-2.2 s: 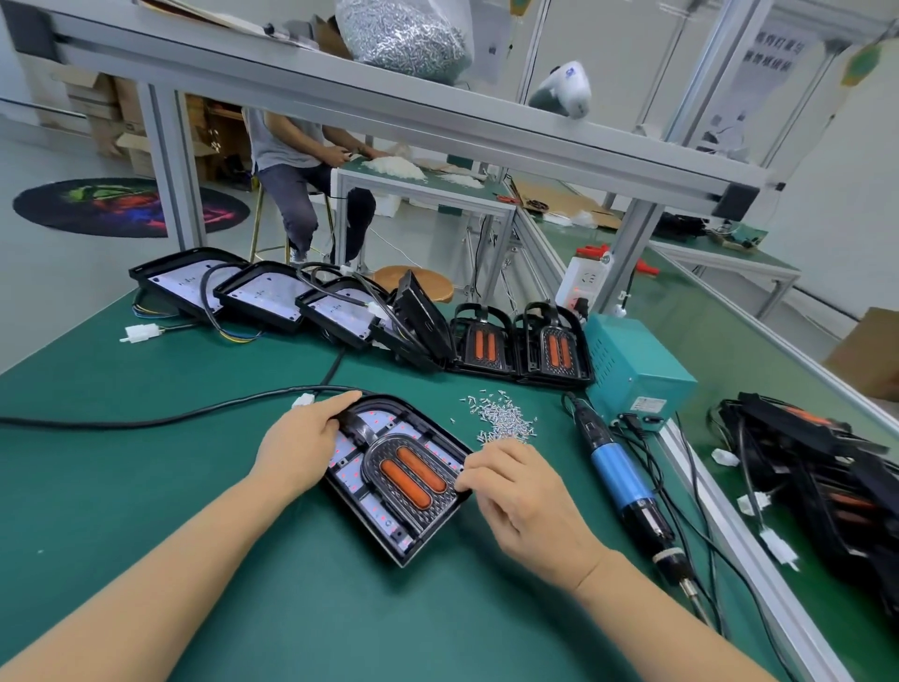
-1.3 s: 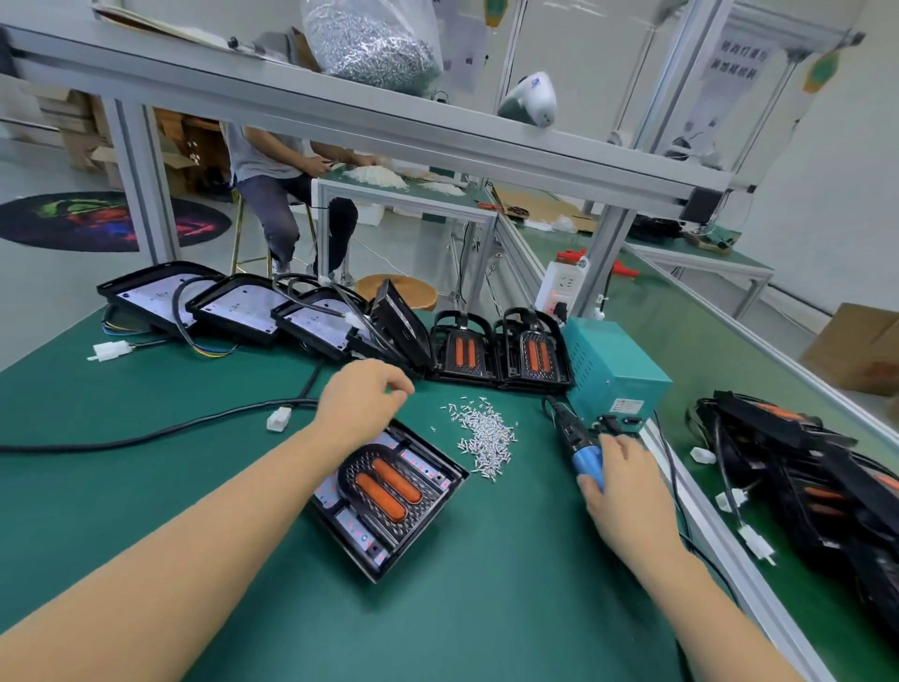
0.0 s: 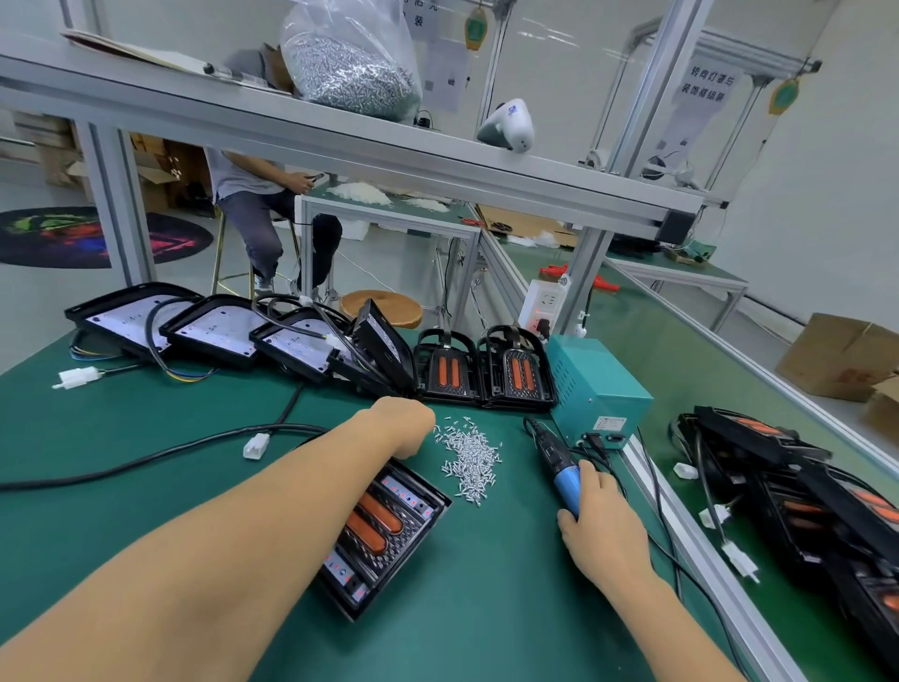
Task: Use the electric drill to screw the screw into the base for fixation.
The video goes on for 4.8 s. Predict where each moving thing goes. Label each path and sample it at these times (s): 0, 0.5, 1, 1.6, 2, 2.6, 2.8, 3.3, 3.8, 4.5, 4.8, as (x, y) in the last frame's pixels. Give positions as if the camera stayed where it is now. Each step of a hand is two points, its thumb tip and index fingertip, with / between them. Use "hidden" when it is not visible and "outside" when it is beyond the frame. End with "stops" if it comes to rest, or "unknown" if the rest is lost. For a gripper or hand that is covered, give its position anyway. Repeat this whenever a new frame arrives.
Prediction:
blue and black electric screwdriver: (575, 491) (576, 491) (602, 432) (585, 410) (571, 412) (567, 418) (565, 420) (547, 428) (488, 389) (432, 378) (424, 377)
small silver screw: hidden (422, 403) (362, 444) (393, 496) (390, 498) (386, 496) (385, 498) (372, 488) (354, 454) (330, 467) (329, 469)
left hand: (401, 428)/(405, 433) (418, 416)/(420, 408) (352, 451)/(362, 447) (384, 507)/(398, 502) (386, 514)/(401, 507) (383, 512)/(397, 506) (382, 510)/(395, 502) (372, 496)/(380, 491) (358, 493)/(290, 425) (375, 487)/(323, 426) (377, 484)/(324, 423)
right hand: (563, 501)/(582, 457) (562, 513)/(580, 492) (570, 411)/(567, 382) (590, 342)/(602, 332) (577, 349)/(591, 336) (572, 361)/(586, 340) (570, 361)/(585, 340) (562, 370)/(577, 358) (484, 342)/(514, 329) (431, 339)/(454, 324) (425, 335)/(445, 321)

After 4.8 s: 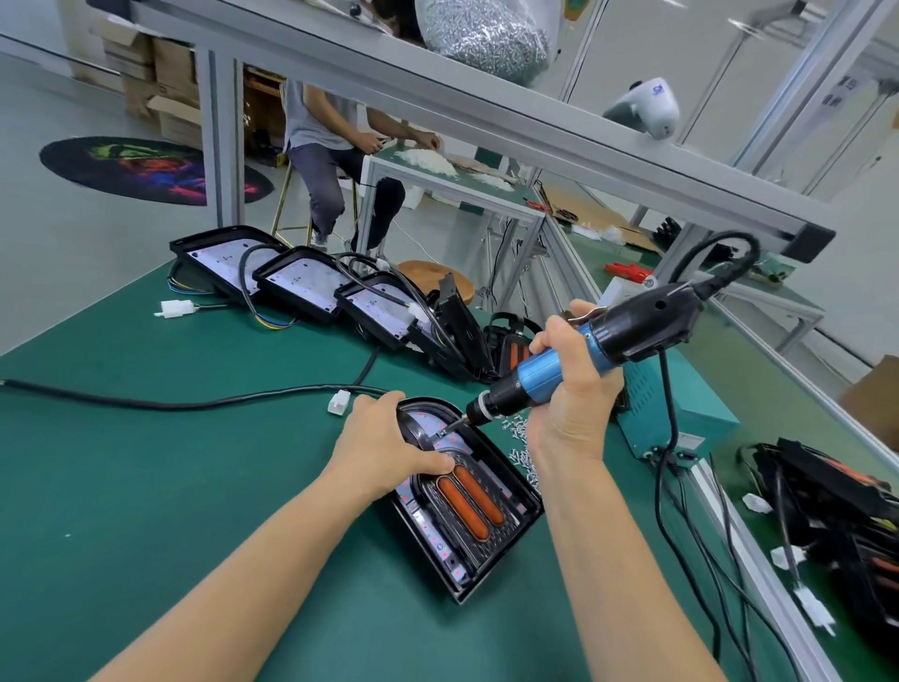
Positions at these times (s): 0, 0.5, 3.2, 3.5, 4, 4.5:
black lamp assembly with orange strips and cable: (455, 491) (457, 492) (489, 492) stops
blue and black electric screwdriver: (556, 368) (542, 374) (780, 496) (785, 497) (750, 480) (748, 476)
left hand: (456, 462)/(403, 391) (454, 466)/(414, 410) (521, 443)/(530, 455) (566, 399)/(566, 409) (497, 437)/(497, 453) (492, 457)/(494, 452)
right hand: (543, 323)/(568, 311) (518, 344)/(540, 317) (790, 444)/(827, 450) (793, 442)/(844, 449) (757, 426)/(810, 433) (757, 419)/(804, 424)

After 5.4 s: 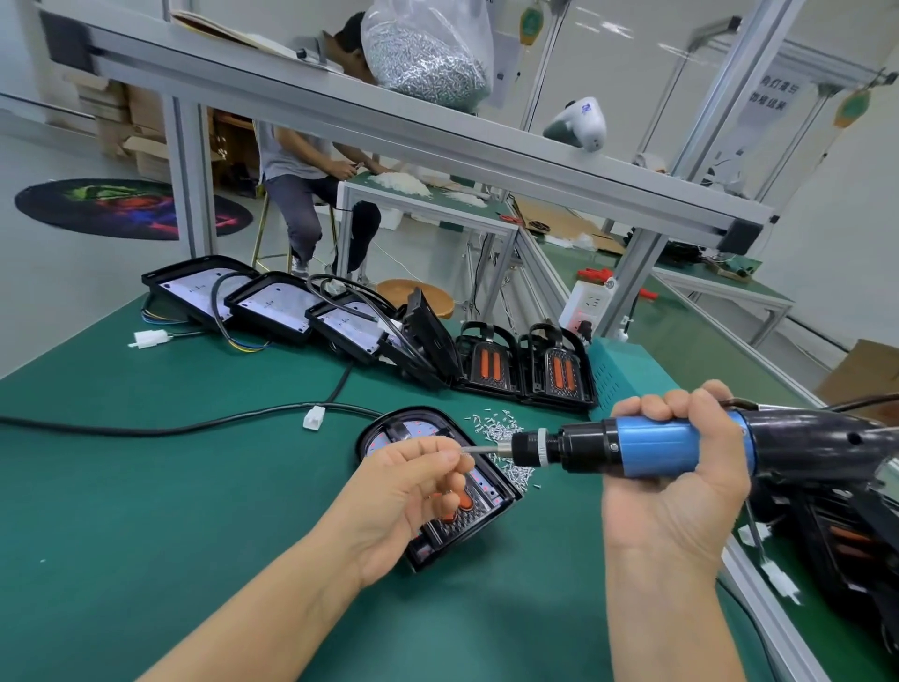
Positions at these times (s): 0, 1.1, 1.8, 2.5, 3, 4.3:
black lamp assembly with orange strips and cable: (441, 482) (438, 483) (415, 488) (422, 492) (422, 492) (413, 490)
blue and black electric screwdriver: (669, 444) (626, 454) (637, 457) (694, 466) (714, 466) (607, 460)
left hand: (458, 461)/(464, 461) (481, 449)/(489, 458) (447, 423)/(462, 433) (471, 442)/(484, 452) (500, 442)/(509, 434) (417, 476)/(434, 478)
right hand: (675, 394)/(711, 389) (610, 402)/(641, 399) (636, 408)/(672, 399) (677, 416)/(683, 418) (704, 407)/(749, 409) (602, 409)/(628, 394)

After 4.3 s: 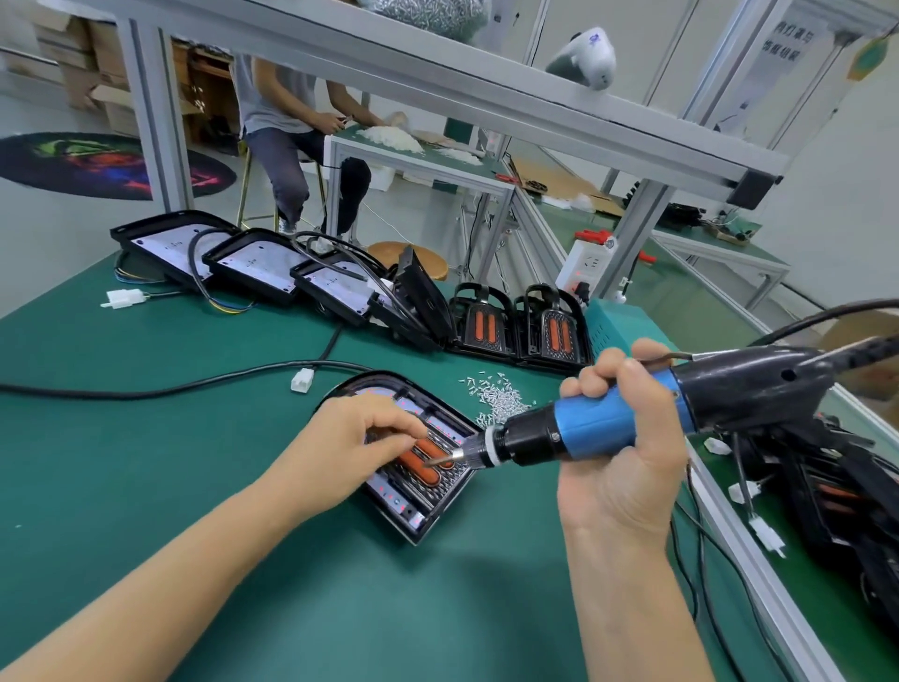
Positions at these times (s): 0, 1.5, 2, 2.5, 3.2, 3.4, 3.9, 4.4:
blue and black electric screwdriver: (608, 420) (641, 379) (587, 388) (607, 356) (417, 363) (404, 366) (397, 363) (385, 365)
left hand: (409, 438)/(427, 440) (483, 396)/(489, 396) (463, 400)/(471, 409) (447, 364)/(449, 378) (332, 408)/(319, 412) (330, 407)/(317, 407) (326, 410)/(323, 404) (321, 414)/(325, 406)
right hand: (604, 367)/(633, 351) (642, 340)/(676, 344) (585, 356)/(611, 355) (605, 318)/(630, 322) (419, 332)/(439, 315) (409, 331)/(434, 311) (402, 326)/(426, 306) (391, 329)/(407, 314)

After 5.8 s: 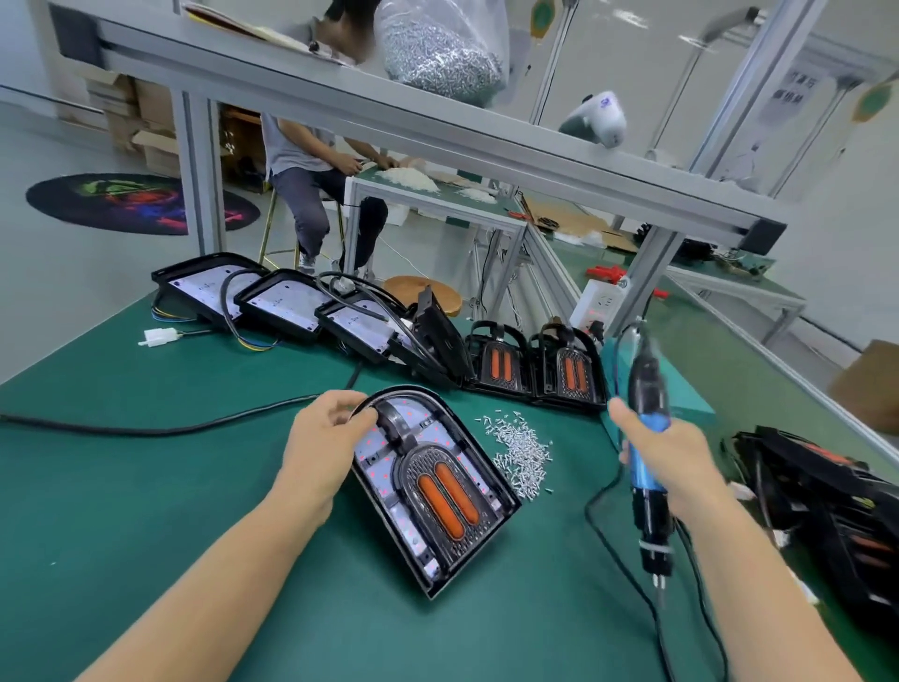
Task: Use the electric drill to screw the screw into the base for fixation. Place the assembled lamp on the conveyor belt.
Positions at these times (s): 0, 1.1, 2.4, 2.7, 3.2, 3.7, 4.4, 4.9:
black lamp assembly with orange strips and cable: (431, 484) (433, 477) (431, 465) (433, 466) (439, 454) (419, 416) (405, 381) (431, 373)
blue and black electric screwdriver: (649, 453) (591, 461) (606, 485) stops
left hand: (373, 413)/(374, 402) (392, 386)/(395, 371) (234, 435)/(239, 433) (214, 403)/(230, 394) (274, 392)/(303, 398) (290, 353)/(307, 334) (351, 372)/(355, 350) (372, 405)/(408, 361)
right hand: (608, 402)/(627, 435) (527, 416)/(553, 397) (438, 488)/(442, 473) (438, 488)/(442, 475) (446, 471)/(452, 452) (432, 428)/(419, 419) (413, 384)/(413, 381) (435, 413)/(448, 378)

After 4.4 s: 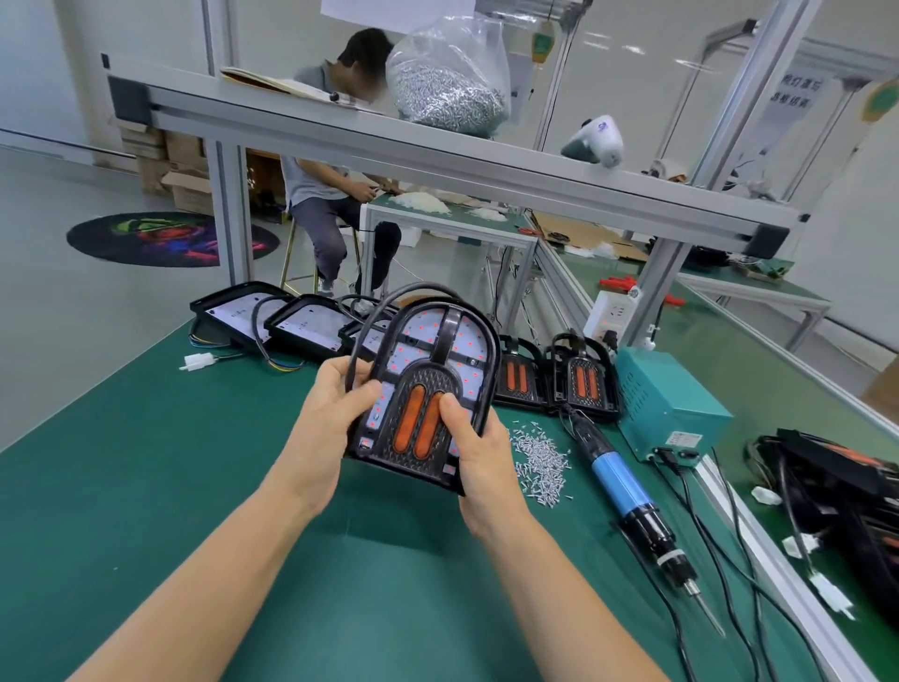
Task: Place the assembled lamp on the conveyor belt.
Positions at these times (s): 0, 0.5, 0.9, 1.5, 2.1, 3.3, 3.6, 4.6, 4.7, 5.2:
black lamp assembly with orange strips and cable: (426, 394) (450, 385) (467, 390) (455, 378) (430, 351) (418, 355) (434, 404) (725, 455) (768, 459) outside
left hand: (376, 386)/(379, 365) (396, 417)/(428, 375) (426, 402)/(453, 372) (423, 354)/(440, 346) (390, 327)/(400, 336) (375, 332)/(373, 342) (396, 381)/(399, 392) (679, 433)/(662, 407) (716, 439)/(699, 409) (838, 442)/(850, 392)
right hand: (434, 396)/(434, 394) (455, 423)/(466, 389) (471, 426)/(484, 385) (475, 391)/(470, 379) (470, 392)/(416, 381) (475, 365)/(452, 357) (478, 379)/(463, 364) (777, 458)/(772, 419) (827, 465)/(820, 427) outside

